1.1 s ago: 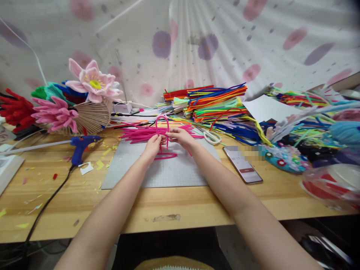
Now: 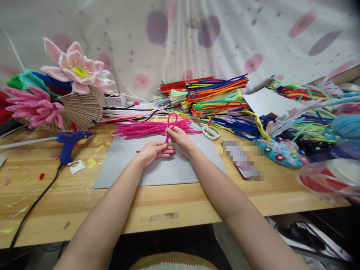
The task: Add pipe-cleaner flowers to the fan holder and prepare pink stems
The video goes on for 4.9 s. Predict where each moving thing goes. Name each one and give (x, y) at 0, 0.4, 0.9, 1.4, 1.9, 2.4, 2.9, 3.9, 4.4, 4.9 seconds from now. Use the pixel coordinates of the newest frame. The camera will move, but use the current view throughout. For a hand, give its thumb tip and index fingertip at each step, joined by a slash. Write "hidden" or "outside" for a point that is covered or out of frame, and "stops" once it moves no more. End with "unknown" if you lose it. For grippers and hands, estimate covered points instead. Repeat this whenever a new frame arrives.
white-handled scissors: (208, 130) (208, 130) (208, 130) (208, 130) (208, 130) (208, 130) (208, 130) (205, 130) (192, 121) (172, 141)
pink pipe cleaner: (170, 126) (169, 126) (169, 126) (166, 126) (174, 140) (176, 139) (176, 141) (159, 136) (152, 134) (149, 132)
left hand: (169, 144)/(171, 145) (169, 145)/(171, 145) (169, 145)/(171, 146) (170, 146)/(170, 148) (172, 153)/(174, 154) (172, 156)/(174, 156) (173, 155)/(174, 155) (156, 145)/(154, 141) (151, 141)/(150, 139) (150, 137)/(149, 136)
right hand: (164, 129)/(167, 133) (162, 134)/(165, 133) (161, 137)/(166, 134) (163, 138)/(164, 137) (179, 122)/(177, 126) (182, 120)/(181, 124) (180, 121)/(185, 124) (205, 131)/(206, 132) (190, 122)/(188, 123) (173, 129)/(164, 147)

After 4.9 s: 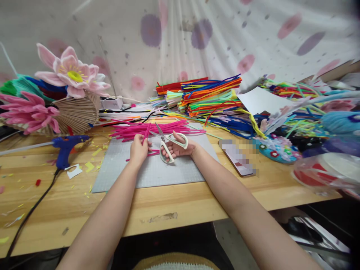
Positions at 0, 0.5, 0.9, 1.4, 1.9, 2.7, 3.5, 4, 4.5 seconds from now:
white-handled scissors: (169, 143) (171, 134) (172, 134) (173, 132) (173, 132) (193, 126) (199, 126) (204, 130) (204, 130)
pink pipe cleaner: (146, 134) (161, 135) (162, 136) (163, 135) (160, 134) (157, 147) (157, 147) (157, 147) hidden
pink pipe cleaner: hidden hidden hidden hidden hidden hidden (150, 127) (162, 116) (159, 120)
left hand: (147, 139)/(146, 137) (158, 141)/(161, 139) (158, 142)/(162, 140) (158, 141)/(161, 142) (153, 141)/(158, 140) (141, 137)/(140, 132) (135, 130)/(136, 128) (145, 130)/(148, 130) (157, 135)/(161, 136)
right hand: (170, 130)/(162, 149) (181, 122)/(164, 137) (180, 123)/(166, 137) (180, 123)/(169, 135) (171, 131)/(170, 138) (187, 124)/(189, 126) (190, 126)/(189, 118) (179, 119)/(178, 120) (164, 131)/(167, 133)

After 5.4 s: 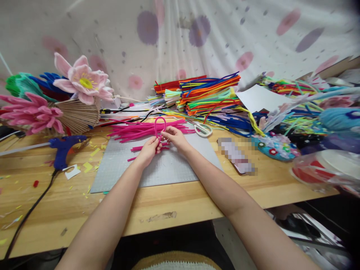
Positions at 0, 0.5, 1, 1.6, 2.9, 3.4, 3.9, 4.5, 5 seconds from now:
white-handled scissors: (201, 129) (201, 129) (198, 127) (199, 122) (166, 131) (170, 130) (171, 128) (200, 123) (201, 124)
pink pipe cleaner: (160, 126) (163, 136) (156, 136) (148, 132) (156, 135) (159, 134) (157, 132) (158, 143) (155, 144)
left hand: (160, 138)/(163, 140) (158, 142)/(158, 147) (147, 141)/(149, 144) (141, 139)/(143, 142) (150, 140)/(153, 143) (153, 140)/(156, 144) (149, 140)/(152, 144) (152, 143)/(150, 141) (140, 136)/(140, 134)
right hand: (161, 133)/(165, 135) (170, 127)/(174, 130) (196, 126)/(197, 124) (198, 123)/(197, 126) (174, 121)/(161, 134) (176, 122)/(168, 130) (171, 124)/(167, 133) (199, 126)/(200, 124) (202, 129)/(202, 124)

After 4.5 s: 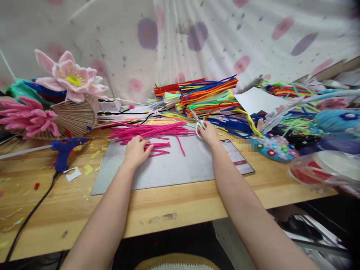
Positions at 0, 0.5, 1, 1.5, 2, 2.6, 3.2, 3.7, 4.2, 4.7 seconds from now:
white-handled scissors: (199, 125) (200, 126) (199, 126) (204, 133) (204, 133) (204, 133) (204, 133) (194, 128) (195, 130) (189, 122)
pink pipe cleaner: hidden hidden (149, 130) (166, 123) (165, 125) (159, 126) (159, 127) (154, 137) (151, 135) (148, 134)
left hand: (152, 145)/(150, 142) (140, 138)/(140, 136) (133, 135)/(135, 132) (147, 136)/(146, 135) (150, 136)/(153, 137) (157, 141)/(161, 140) (156, 139)/(161, 142) (147, 144)/(146, 146) (144, 144)/(143, 146) (143, 143)/(142, 145)
right hand: (198, 128)/(199, 126) (201, 130)/(201, 126) (201, 131)/(203, 125) (195, 123)/(197, 113) (180, 119)/(179, 121) (164, 131)/(166, 134) (162, 132)/(163, 134) (197, 132)/(199, 127) (198, 131)/(199, 129) (191, 117)/(185, 122)

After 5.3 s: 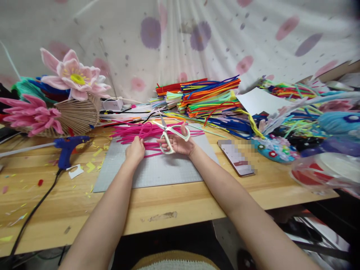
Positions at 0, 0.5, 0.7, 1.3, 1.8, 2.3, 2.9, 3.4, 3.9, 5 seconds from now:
white-handled scissors: (170, 133) (171, 130) (172, 131) (174, 129) (173, 131) (195, 124) (197, 127) (197, 126) (203, 132) (203, 132)
pink pipe cleaner: (146, 131) (159, 133) (159, 133) (160, 133) (150, 135) (159, 141) (159, 141) (159, 141) (159, 141) hidden
pink pipe cleaner: hidden hidden hidden hidden hidden hidden hidden (153, 126) (162, 118) (157, 128)
left hand: (142, 139)/(141, 141) (155, 141)/(154, 143) (154, 141)/(153, 143) (153, 142)/(155, 146) (140, 138)/(143, 140) (147, 147)/(149, 143) (147, 137)/(146, 135) (144, 130)/(145, 130) (146, 130)/(148, 133) (156, 137)/(157, 141)
right hand: (176, 125)/(163, 136) (178, 123)/(163, 134) (178, 122)/(162, 134) (178, 123)/(169, 131) (172, 127)/(170, 135) (191, 121)/(191, 125) (197, 130)/(198, 127) (192, 126)/(194, 122) (176, 120)/(175, 123) (160, 133)/(163, 134)

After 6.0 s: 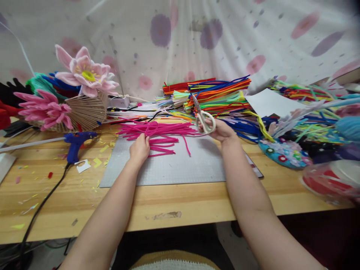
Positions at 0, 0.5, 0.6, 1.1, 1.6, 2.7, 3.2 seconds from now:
white-handled scissors: (203, 119) (171, 136) (174, 134) (175, 133) (176, 133) (191, 125) (201, 128)
pink pipe cleaner: (152, 130) (156, 134) (160, 133) (163, 133) (164, 132) (159, 135) (162, 138)
left hand: (148, 137)/(147, 139) (152, 137)/(152, 140) (156, 137)/(156, 141) (158, 139)/(159, 143) (158, 139)/(160, 142) (147, 134)/(149, 135) (147, 137)/(146, 133)
right hand: (203, 120)/(198, 121) (181, 125)/(163, 140) (183, 123)/(165, 138) (185, 123)/(167, 135) (185, 123)/(169, 133) (188, 121)/(187, 126) (203, 131)/(204, 130)

